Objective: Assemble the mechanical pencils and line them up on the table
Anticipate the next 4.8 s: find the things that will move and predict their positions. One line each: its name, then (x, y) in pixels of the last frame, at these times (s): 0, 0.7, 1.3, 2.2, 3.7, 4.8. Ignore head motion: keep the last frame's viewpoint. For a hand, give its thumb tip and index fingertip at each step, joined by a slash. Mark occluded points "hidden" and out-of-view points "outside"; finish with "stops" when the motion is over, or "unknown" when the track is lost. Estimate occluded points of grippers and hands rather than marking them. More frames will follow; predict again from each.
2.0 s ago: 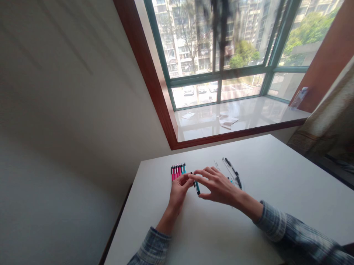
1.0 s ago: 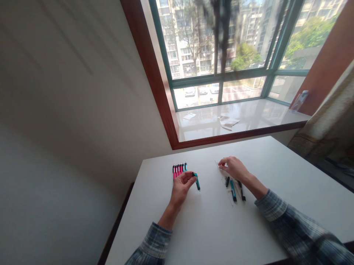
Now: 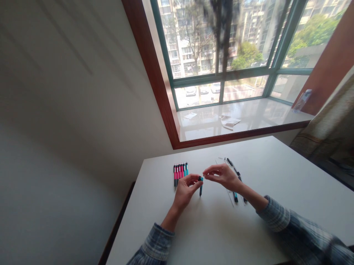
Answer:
teal pencil barrel: (201, 186) (201, 186) (199, 186) (199, 186) (200, 186) (196, 181)
black pencil grip: (199, 179) (199, 180) (197, 179) (197, 179) (199, 178) (192, 177)
thin pencil refill: (218, 166) (218, 166) (218, 166) (218, 173) hidden (194, 178)
left hand: (204, 182)/(202, 179) (204, 182)/(202, 180) (201, 182)/(200, 179) (201, 181)/(200, 179) (203, 180)/(202, 178) (196, 178)/(194, 175)
right hand: (205, 177)/(203, 176) (212, 164)/(211, 164) (222, 151)/(220, 150) (221, 165)/(219, 165) (209, 163)/(208, 163) (224, 164)/(224, 165)

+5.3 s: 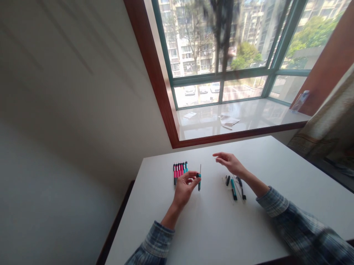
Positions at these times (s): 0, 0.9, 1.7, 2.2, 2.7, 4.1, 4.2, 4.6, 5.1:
black pencil grip: (197, 175) (202, 179) (203, 178) (203, 178) (220, 163) (214, 165) (213, 165) (208, 172) (207, 177)
thin pencil refill: (200, 170) (207, 173) (207, 172) (205, 171) (203, 170) (206, 172) (206, 172) hidden hidden
right hand: (216, 158)/(213, 157) (211, 168)/(210, 162) (205, 178)/(203, 172) (204, 178)/(202, 174) (216, 159)/(213, 149) (214, 168)/(209, 160) (212, 169)/(209, 162) (209, 175)/(205, 170) (206, 174)/(210, 177)

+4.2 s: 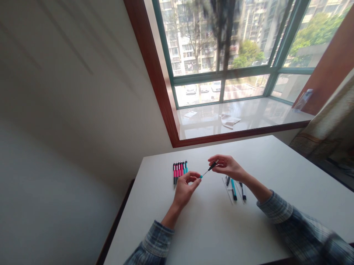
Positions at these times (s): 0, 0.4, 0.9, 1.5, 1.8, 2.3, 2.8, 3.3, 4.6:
teal pencil barrel: (199, 179) (201, 179) (199, 182) (198, 181) (198, 181) (197, 181) (195, 180) (197, 181) (197, 169)
black pencil grip: (213, 166) (208, 172) (207, 177) (206, 176) (206, 176) (207, 176) (205, 173) (206, 177) (208, 166)
left hand: (201, 179)/(201, 177) (203, 179)/(203, 178) (204, 181)/(205, 179) (202, 180)/(203, 176) (202, 180)/(203, 176) (202, 180)/(202, 175) (200, 178)/(200, 173) (201, 180)/(202, 173) (184, 169)/(188, 169)
right hand: (212, 170)/(209, 162) (208, 176)/(205, 170) (206, 175)/(210, 178) (208, 174)/(210, 176) (208, 173)/(209, 173) (208, 170)/(214, 179) (209, 175)/(208, 171) (208, 176)/(210, 178) (211, 166)/(211, 167)

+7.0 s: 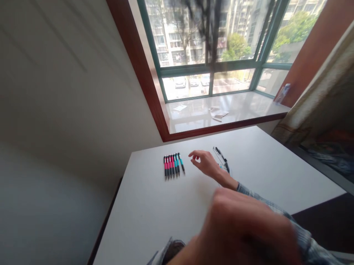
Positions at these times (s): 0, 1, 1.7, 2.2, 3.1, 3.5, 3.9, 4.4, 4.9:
black pencil grip: hidden (218, 167) (217, 164) (212, 163) (200, 163) stops
small silver pencil tip: (213, 149) (213, 149) (215, 148) (215, 148) (208, 157) (206, 160) stops
left hand: (257, 249)/(240, 231) (220, 169)/(217, 167) (218, 163)/(216, 164) (212, 163)/(211, 165) (203, 163)/(202, 163) stops
right hand: (194, 160)/(190, 158) (216, 154)/(214, 153) (217, 150)/(215, 148) (217, 150)/(215, 149) (211, 160)/(209, 156) (209, 161)/(208, 158) stops

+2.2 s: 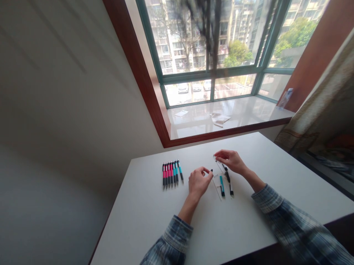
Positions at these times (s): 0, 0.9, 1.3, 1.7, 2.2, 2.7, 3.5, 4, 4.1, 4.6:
black pencil grip: (211, 172) (199, 172) (200, 172) (199, 173) (199, 173) (199, 173) (200, 174) (200, 173) (199, 170) (197, 171)
small silver pencil tip: (214, 156) (207, 166) (205, 169) (206, 170) (205, 171) (205, 170) (206, 173) (206, 171) (205, 170) (200, 177)
left hand: (211, 172)/(210, 174) (201, 173)/(201, 172) (201, 173)/(202, 172) (202, 173)/(202, 172) (202, 174)/(203, 172) (202, 174)/(202, 172) (203, 175)/(203, 173) (203, 174)/(202, 170) (202, 173)/(199, 166) (199, 169)/(197, 166)
right hand: (216, 158)/(214, 156) (209, 169)/(208, 164) (207, 171)/(206, 167) (207, 171)/(206, 167) (206, 171)/(205, 168) (206, 170)/(205, 170) (206, 174)/(209, 176) (206, 170)/(210, 178) (205, 170)/(208, 176) (212, 173)/(209, 159)

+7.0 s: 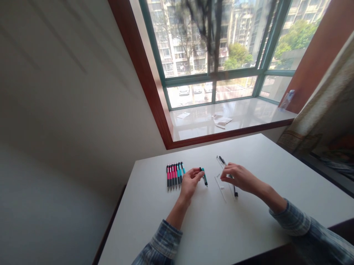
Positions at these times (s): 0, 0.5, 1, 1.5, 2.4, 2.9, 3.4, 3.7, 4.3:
black pencil grip: (200, 170) (202, 170) (204, 171) (204, 172) (196, 167) (192, 166) (200, 170) (202, 173) (201, 169)
teal pencil barrel: (205, 177) (205, 179) (205, 178) (205, 178) (198, 174) (195, 174) (202, 171) (204, 172) (203, 175)
thin pencil refill: (221, 189) (221, 189) (221, 189) (221, 189) (218, 183) (213, 202) (210, 160) (211, 161) (205, 164)
small white plastic plunger: (222, 188) (219, 179) (206, 165) (206, 168) hidden hidden hidden hidden hidden
left hand: (205, 172)/(204, 170) (207, 172)/(206, 170) (208, 174)/(207, 172) (209, 174)/(207, 172) (200, 168)/(198, 166) (196, 167)/(195, 165) (204, 172)/(203, 170) (206, 173)/(206, 171) (205, 171)/(204, 169)
right hand: (221, 179)/(222, 182) (220, 180)/(221, 181) (208, 166)/(206, 165) (208, 169)/(206, 169) (219, 187)/(223, 190) (220, 197)/(220, 203) (210, 163)/(210, 163) (211, 163)/(211, 163) (210, 167)/(208, 168)

